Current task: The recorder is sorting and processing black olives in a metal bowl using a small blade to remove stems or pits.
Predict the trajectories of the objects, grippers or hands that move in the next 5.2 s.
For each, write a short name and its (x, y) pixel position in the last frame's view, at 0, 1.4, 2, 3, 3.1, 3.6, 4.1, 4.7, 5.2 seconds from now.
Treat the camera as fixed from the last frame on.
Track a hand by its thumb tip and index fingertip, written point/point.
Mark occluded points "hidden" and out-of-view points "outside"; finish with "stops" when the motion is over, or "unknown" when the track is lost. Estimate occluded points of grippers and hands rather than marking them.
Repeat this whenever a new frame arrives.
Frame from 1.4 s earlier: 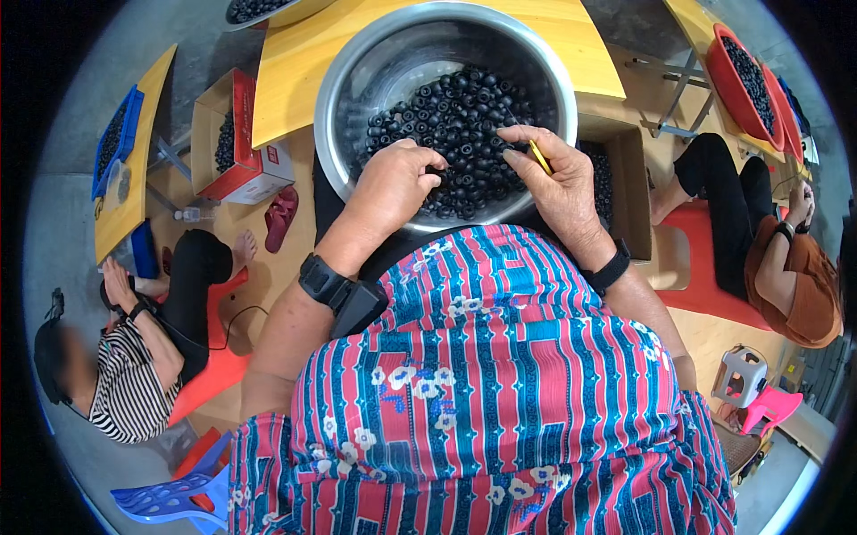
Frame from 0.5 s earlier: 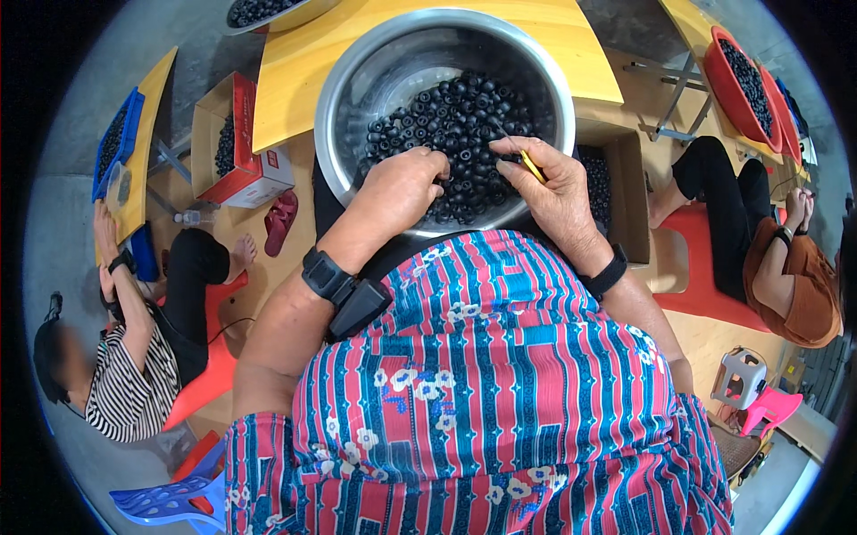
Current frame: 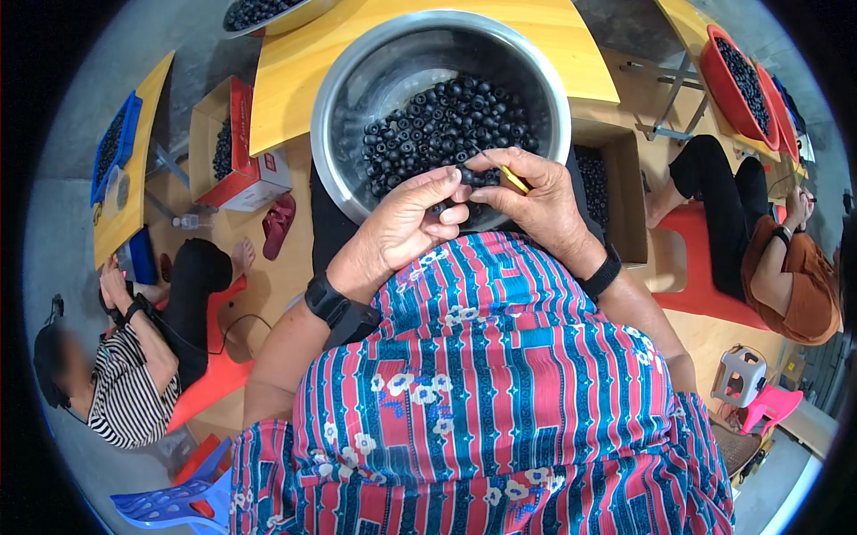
small yellow-handled knife: (506, 173) (484, 186) (485, 187) (485, 186) (485, 186) (484, 187) (500, 152) (489, 186) (489, 197)
right hand: (478, 193)/(476, 160) (481, 200)/(489, 186) (480, 200)/(491, 186) (480, 199)/(493, 185) (480, 199)/(492, 186) (479, 200)/(492, 189) (496, 167)/(505, 169) (475, 198)/(464, 158) (479, 208)/(470, 170)

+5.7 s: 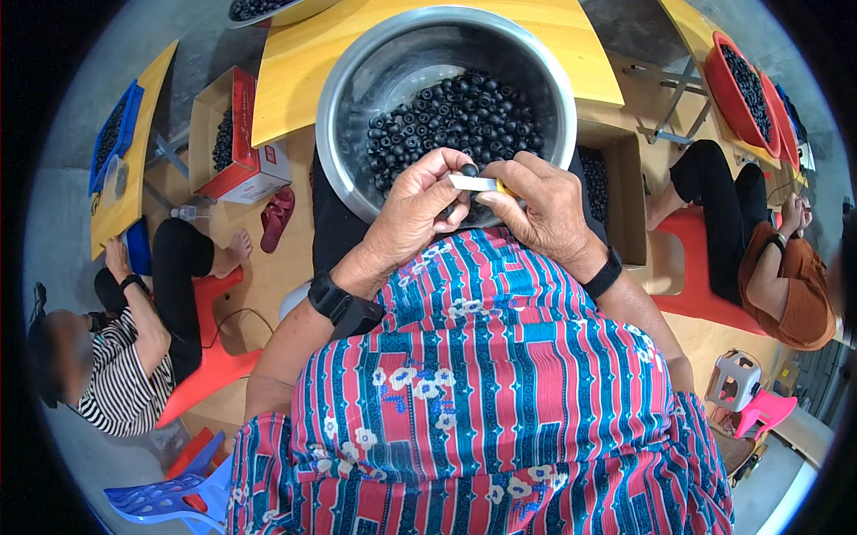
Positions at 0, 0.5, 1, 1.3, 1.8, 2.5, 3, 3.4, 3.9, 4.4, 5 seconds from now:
small yellow-handled knife: (491, 185) (492, 183) (489, 169) (488, 163) (485, 153) (509, 152) (508, 151) (499, 175) (503, 164) (481, 188) (482, 186)
handful of black olives: (459, 187) (460, 188) (471, 177) (622, 163) hidden hidden hidden hidden hidden hidden hidden
left hand: (461, 173)/(472, 167) (460, 176)/(473, 171) (482, 160)/(494, 163) (657, 139)/(646, 145) (503, 100)/(518, 93) (449, 195)/(454, 178) (446, 162)/(456, 158) (449, 170)/(471, 170) (454, 173)/(476, 181) stops
right hand: (481, 201)/(492, 177) (484, 194)/(494, 175) (483, 172)/(498, 178) (473, 172)/(478, 149) (481, 163)/(489, 169) (506, 159)/(510, 162) (508, 163)/(503, 155) (480, 195)/(477, 165) (486, 184)/(489, 168) (476, 201)/(493, 188) (475, 199)/(494, 186)

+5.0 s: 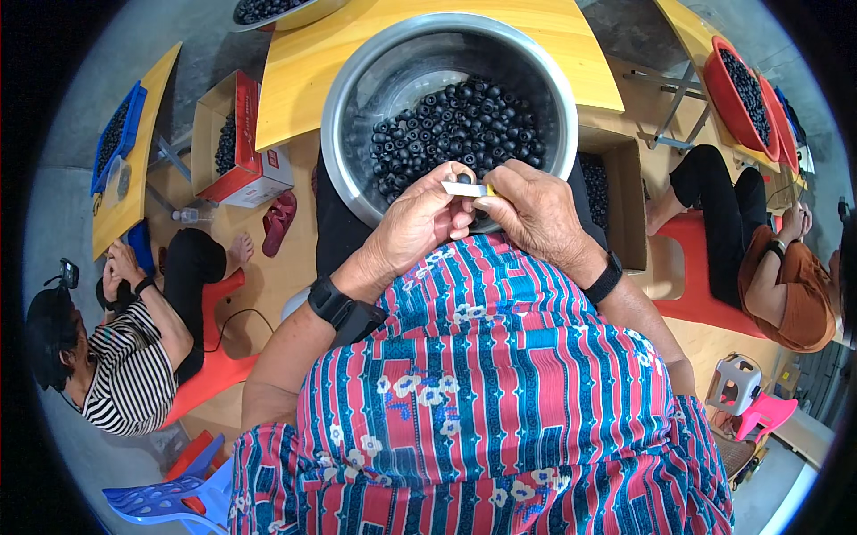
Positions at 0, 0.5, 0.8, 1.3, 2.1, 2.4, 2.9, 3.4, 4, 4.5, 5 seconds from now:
small yellow-handled knife: (483, 191) (485, 184) (504, 159) (497, 183) (492, 190) (487, 190) (485, 185) (504, 158) (488, 194) (553, 151) (543, 155)
handful of black olives: (463, 181) (462, 178) (465, 185) (465, 180) (461, 176) (464, 178) (462, 177) (461, 180) (459, 178) (446, 169) (432, 188)
left hand: (453, 175)/(472, 185) (455, 177)/(471, 183) (454, 175)/(472, 185) (454, 174)/(474, 178) (450, 169)/(468, 180) (455, 172)/(474, 183) (453, 171)/(472, 183) (449, 172)/(468, 186) (449, 172)/(469, 177) (431, 161)/(451, 171) (433, 165)/(446, 164)
right hand: (476, 205)/(495, 192) (478, 198)/(497, 190) (495, 173)/(511, 176) (483, 194)/(473, 162) (481, 206)/(485, 185) (479, 203)/(487, 185) (478, 198)/(490, 187) (499, 171)/(507, 173) (479, 203)/(466, 172) (529, 156)/(523, 139) (521, 160)/(514, 145)

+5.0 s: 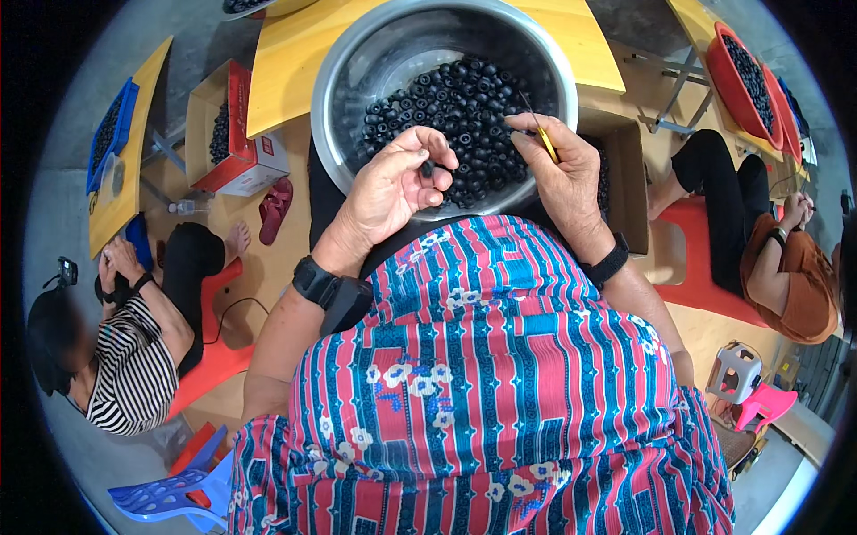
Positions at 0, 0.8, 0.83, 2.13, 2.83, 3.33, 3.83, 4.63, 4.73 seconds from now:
small yellow-handled knife: (542, 134) (539, 136) (536, 135) (485, 174) (504, 142) (485, 177) stops
left hand: (428, 145)/(441, 144) (463, 193)/(462, 182) (465, 186)/(463, 177) (456, 175)/(466, 168) stops
right hand: (519, 139)/(512, 124) (514, 142)/(508, 127) (513, 144)/(508, 129) (479, 191)/(492, 171) (501, 153)/(508, 156) (478, 191)/(495, 177) stops

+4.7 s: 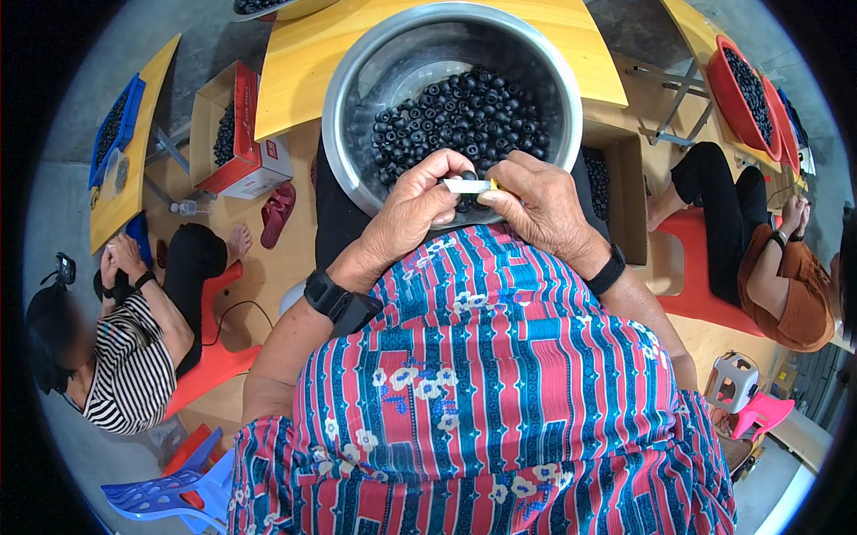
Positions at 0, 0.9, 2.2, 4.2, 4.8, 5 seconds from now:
small yellow-handled knife: (486, 186) (486, 186) (527, 139) (501, 173) (493, 177) (488, 183)
black olive: hidden hidden hidden (481, 179) (459, 169) (461, 170)
left hand: (462, 185)/(473, 180) (462, 183)/(472, 178) (457, 197)/(466, 178) (471, 182)/(482, 185) (447, 164)/(465, 173) (450, 168)/(466, 174)
right hand: (481, 201)/(498, 186) (482, 202)/(499, 187) (527, 145)/(524, 160) (484, 192)/(482, 166) (489, 191)/(497, 183) (483, 195)/(499, 186)

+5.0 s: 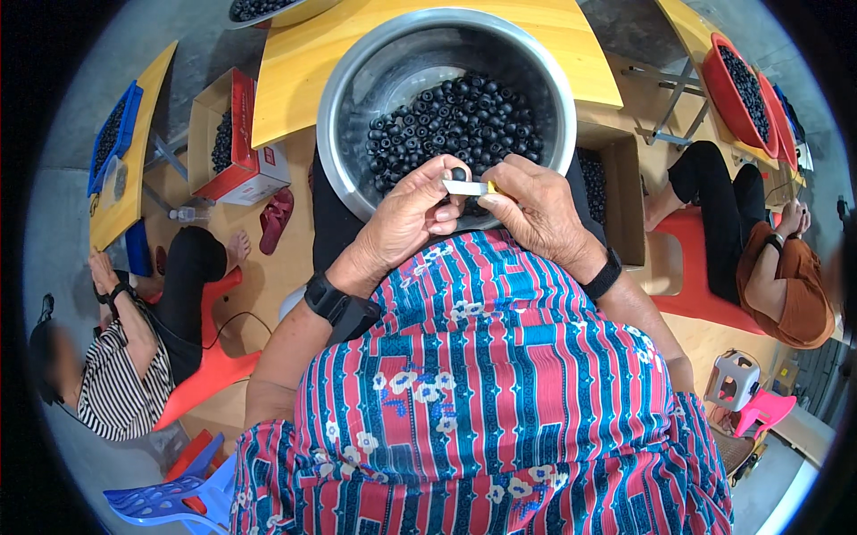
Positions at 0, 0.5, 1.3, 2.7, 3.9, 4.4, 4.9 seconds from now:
small yellow-handled knife: (485, 189) (483, 188) (500, 158) (489, 175) (486, 193) (504, 175) (498, 182)
left hand: (447, 173)/(463, 180) (452, 177)/(471, 182) (457, 177)/(473, 186) (457, 175)/(474, 183) (441, 161)/(464, 168) (462, 176)/(470, 176) (463, 180)/(471, 187)
right hand: (480, 200)/(496, 191) (479, 202)/(495, 191) (500, 166)/(510, 174) (484, 186)/(502, 184) (482, 204)/(464, 159) (485, 194)/(484, 162) (486, 194)/(479, 171)

